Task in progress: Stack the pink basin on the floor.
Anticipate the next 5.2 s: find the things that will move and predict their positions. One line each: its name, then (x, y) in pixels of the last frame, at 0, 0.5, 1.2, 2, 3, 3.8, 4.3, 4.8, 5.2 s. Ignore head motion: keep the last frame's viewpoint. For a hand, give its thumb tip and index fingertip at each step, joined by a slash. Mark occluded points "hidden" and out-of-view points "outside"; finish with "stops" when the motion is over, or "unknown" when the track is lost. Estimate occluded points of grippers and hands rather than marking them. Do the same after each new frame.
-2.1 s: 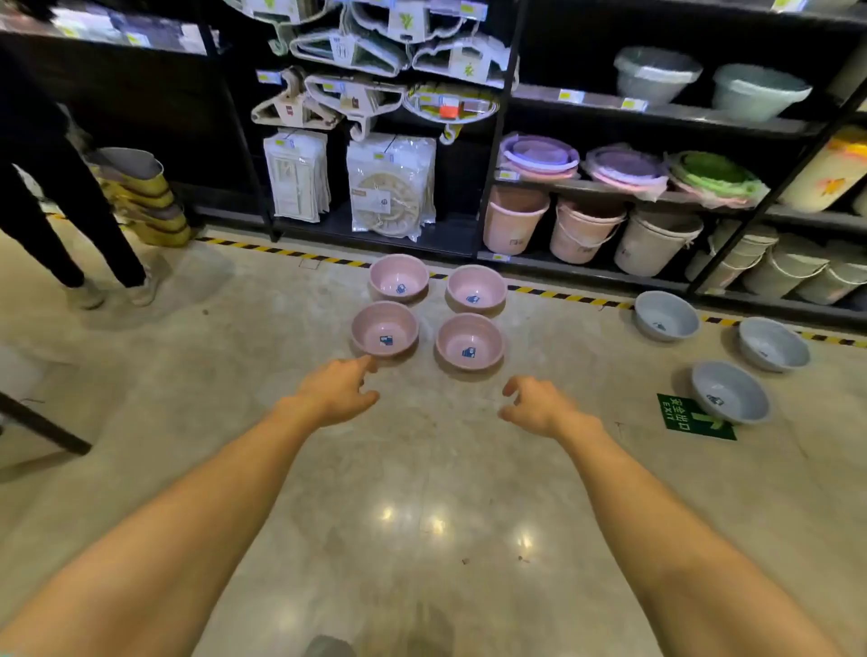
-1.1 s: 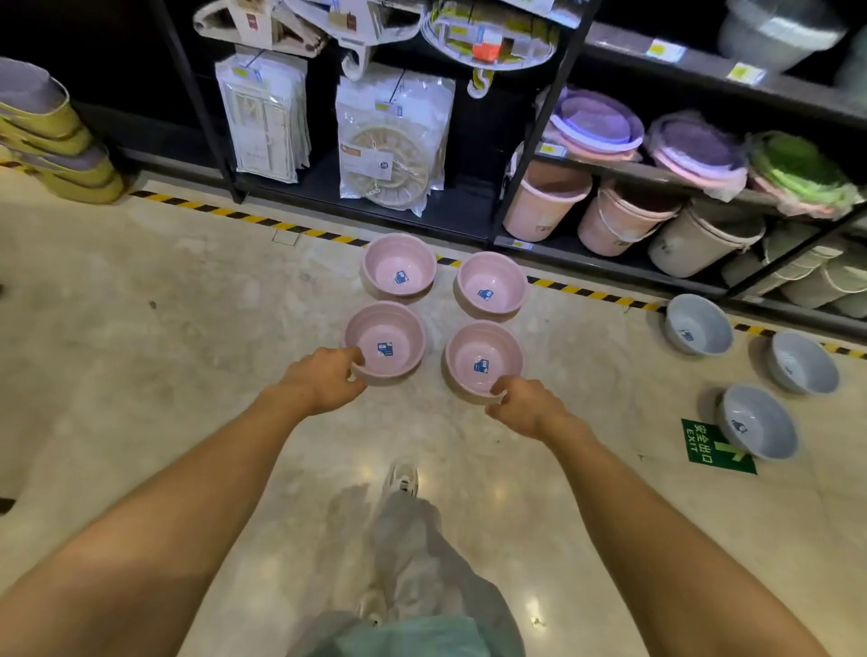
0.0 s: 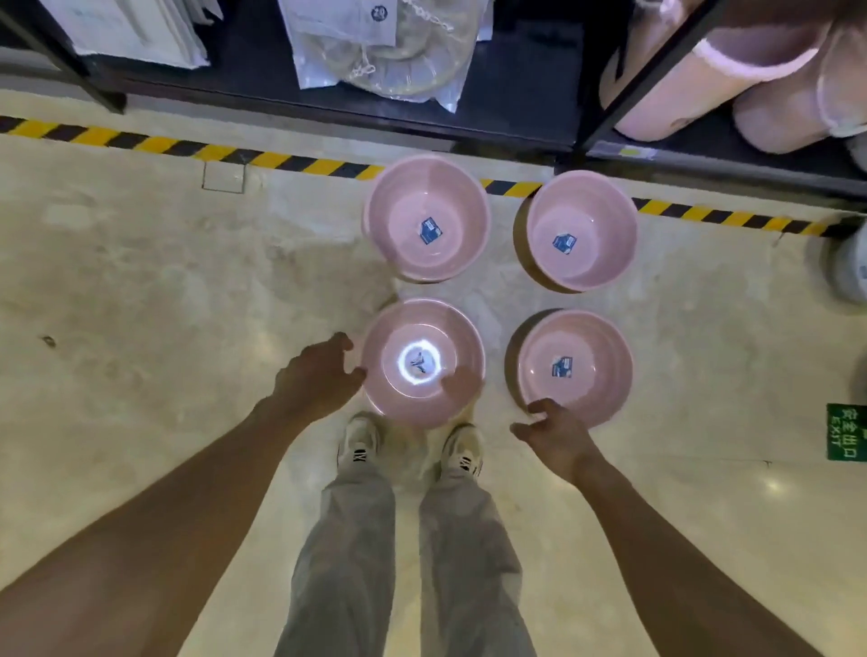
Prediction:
pink plastic basin: (421, 362) (423, 363) (430, 353) (450, 155) (433, 216) (450, 205) (572, 251) (616, 379) (594, 380)
left hand: (369, 366)/(352, 345) (380, 361)/(358, 347) (358, 348)/(346, 344) (339, 123)/(314, 106) (379, 198)/(366, 189) (403, 180)/(390, 172) (529, 205)/(527, 185) (596, 323)/(596, 301) (580, 325)/(582, 313)
right hand: (508, 426)/(524, 411) (475, 372)/(499, 360) (496, 363)/(510, 349) (532, 169)/(571, 164) (486, 227)/(499, 221) (506, 233)/(516, 236) (621, 314)/(626, 317) (634, 443)/(639, 454) (605, 439)/(607, 448)

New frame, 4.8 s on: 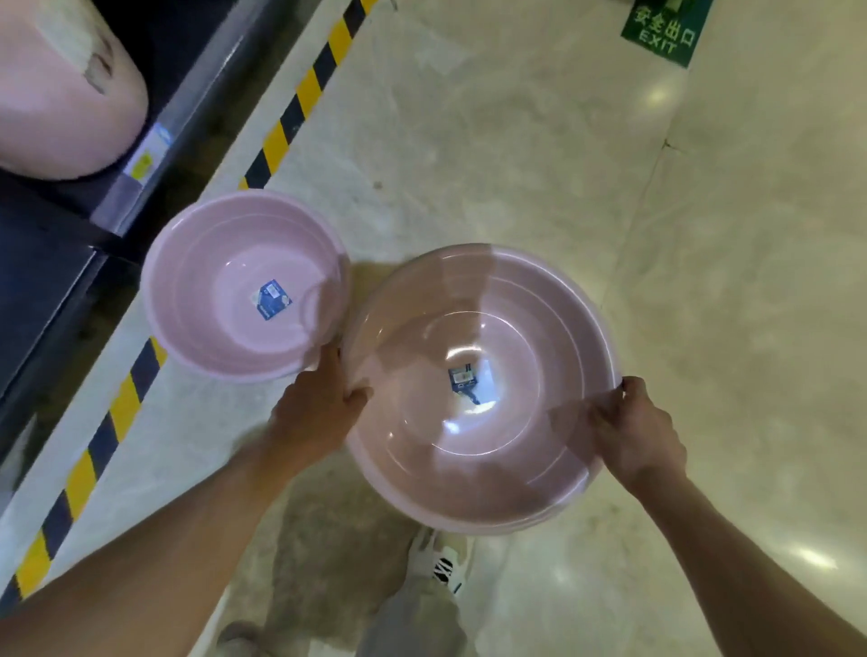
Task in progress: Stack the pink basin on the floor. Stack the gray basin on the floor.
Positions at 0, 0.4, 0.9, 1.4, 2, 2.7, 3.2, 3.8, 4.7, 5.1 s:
pink plastic basin: (480, 387) (475, 384) (457, 377) (457, 355) (219, 240) (202, 252) (232, 271) (223, 247) hidden hidden
left hand: (371, 384)/(339, 361) (380, 373)/(365, 358) (378, 366)/(359, 348) (360, 348)/(340, 334) (101, 294)/(63, 292) (134, 300)/(100, 323) (173, 313)/(149, 327) (158, 247)/(137, 243) unknown
right hand: (594, 408)/(614, 401) (567, 408)/(582, 408) (531, 408)/(547, 408) (546, 381)/(563, 383) (394, 222)/(413, 220) (322, 219)/(333, 218) (333, 236)/(340, 236) (354, 195)/(370, 187) unknown

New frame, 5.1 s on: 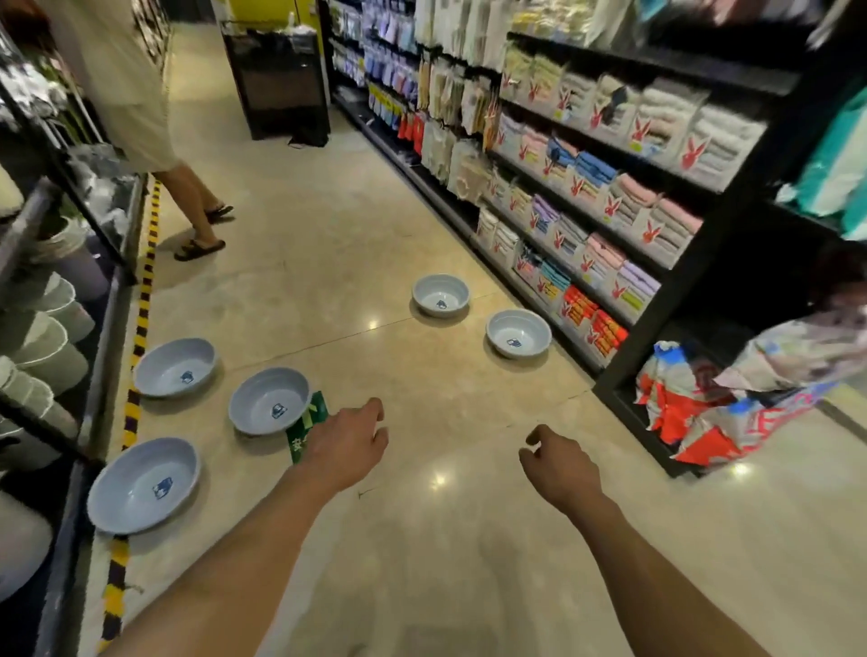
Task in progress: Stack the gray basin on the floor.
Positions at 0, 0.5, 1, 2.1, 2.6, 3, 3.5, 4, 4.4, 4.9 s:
gray plastic basin: (518, 333) (518, 333) (518, 333) (518, 333) (519, 331) (517, 318) (482, 249) (450, 258) (445, 284) (443, 294)
left hand: (386, 423)/(379, 417) (456, 296)/(451, 295) (514, 240)/(508, 242) (508, 282)/(500, 282) (495, 331)/(482, 333) (494, 317)/(487, 324) (457, 253)/(456, 255) (427, 263)/(425, 266) (423, 293)/(410, 297) (423, 303)/(420, 308)
right hand: (524, 447)/(529, 441) (574, 337)/(583, 340) (590, 270)/(596, 276) (548, 295)/(554, 301) (539, 339)/(550, 341) (541, 324)/(548, 323) (511, 252)/(511, 246) (474, 256)/(476, 252) (465, 278)/(467, 276) (466, 292)/(469, 290)

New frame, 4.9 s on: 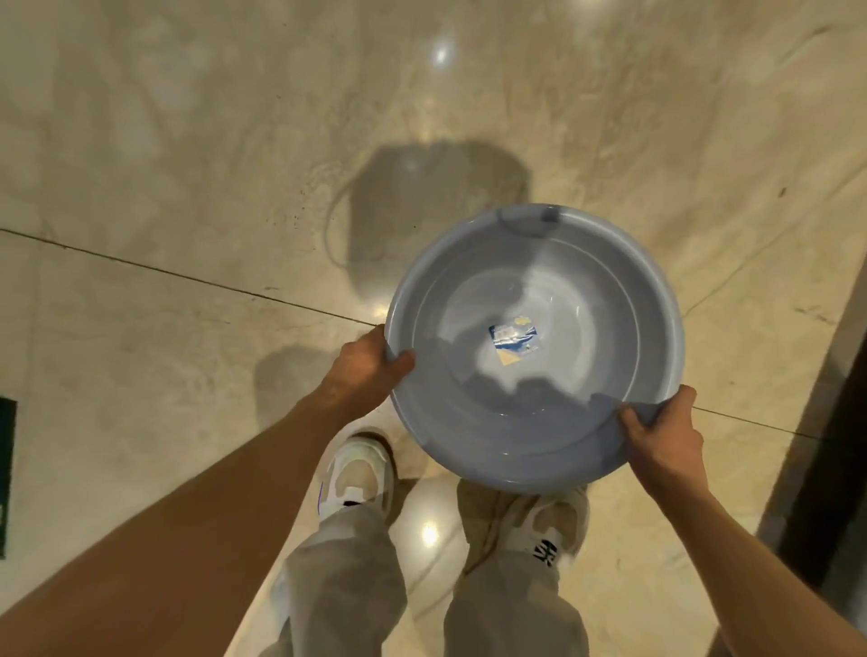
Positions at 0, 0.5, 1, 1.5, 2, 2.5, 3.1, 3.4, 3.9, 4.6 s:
gray plastic basin: (534, 348) (414, 312) hidden outside outside outside outside outside outside outside
left hand: (412, 353)/(402, 346) (209, 380)/(213, 381) unknown
right hand: (629, 410)/(654, 400) (613, 330)/(643, 280) unknown

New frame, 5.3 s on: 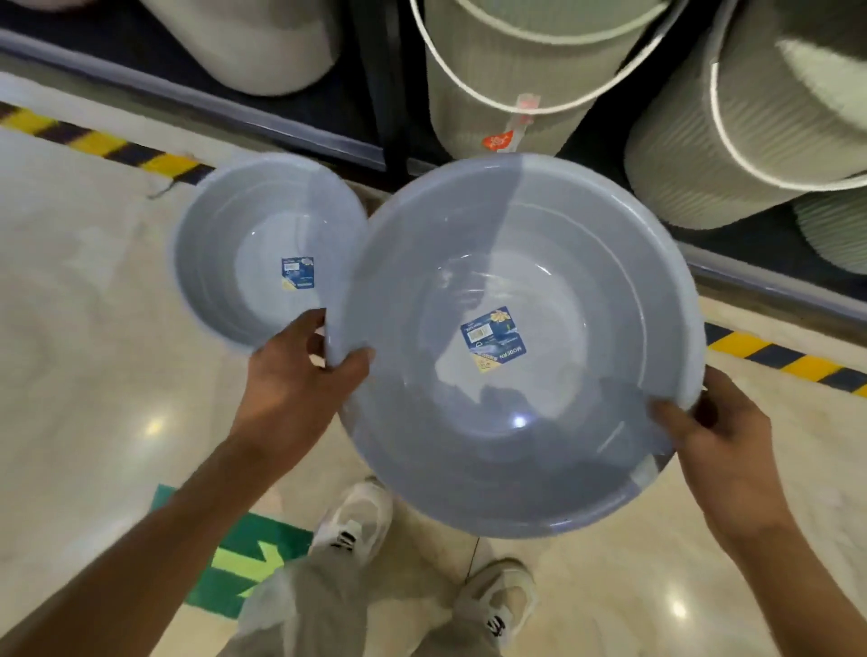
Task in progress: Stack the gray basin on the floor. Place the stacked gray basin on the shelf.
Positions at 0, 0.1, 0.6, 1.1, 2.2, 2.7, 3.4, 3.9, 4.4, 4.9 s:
gray plastic basin: (515, 344) (445, 320) (201, 237) (259, 255) outside hidden hidden outside outside outside
left hand: (368, 348)/(354, 324) (287, 344)/(269, 315) (52, 274)/(50, 263) (160, 284)/(152, 289) outside unknown
right hand: (652, 408)/(656, 368) (604, 373)/(610, 325) (341, 246)/(344, 219) (353, 254)/(359, 238) outside unknown

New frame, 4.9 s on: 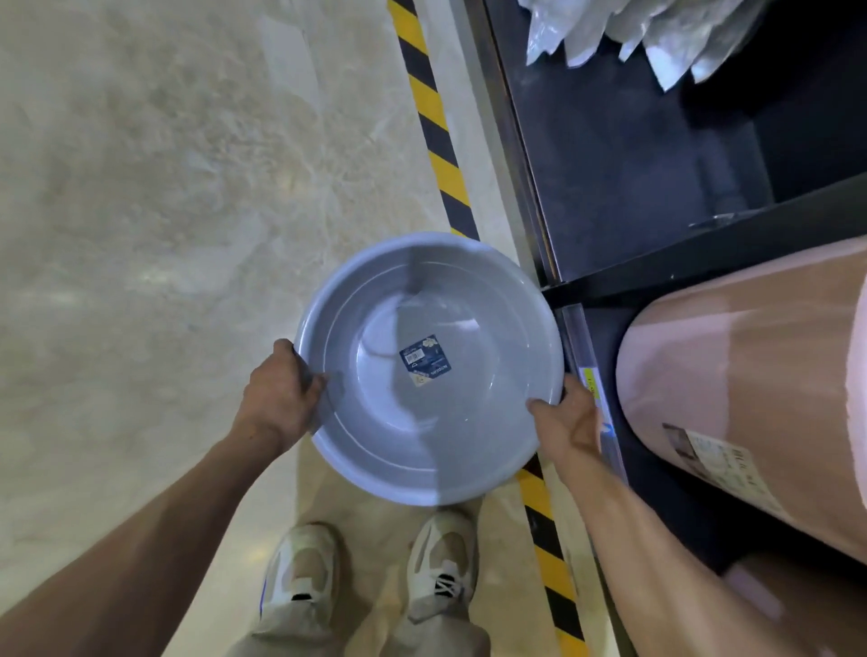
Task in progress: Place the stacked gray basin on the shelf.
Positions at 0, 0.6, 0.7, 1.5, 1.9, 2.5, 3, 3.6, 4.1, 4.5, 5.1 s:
left hand: (322, 373)/(297, 370) (328, 374)/(311, 356) (325, 374)/(308, 357) unknown
right hand: (533, 404)/(538, 389) (520, 408)/(518, 387) (525, 402)/(523, 381) unknown

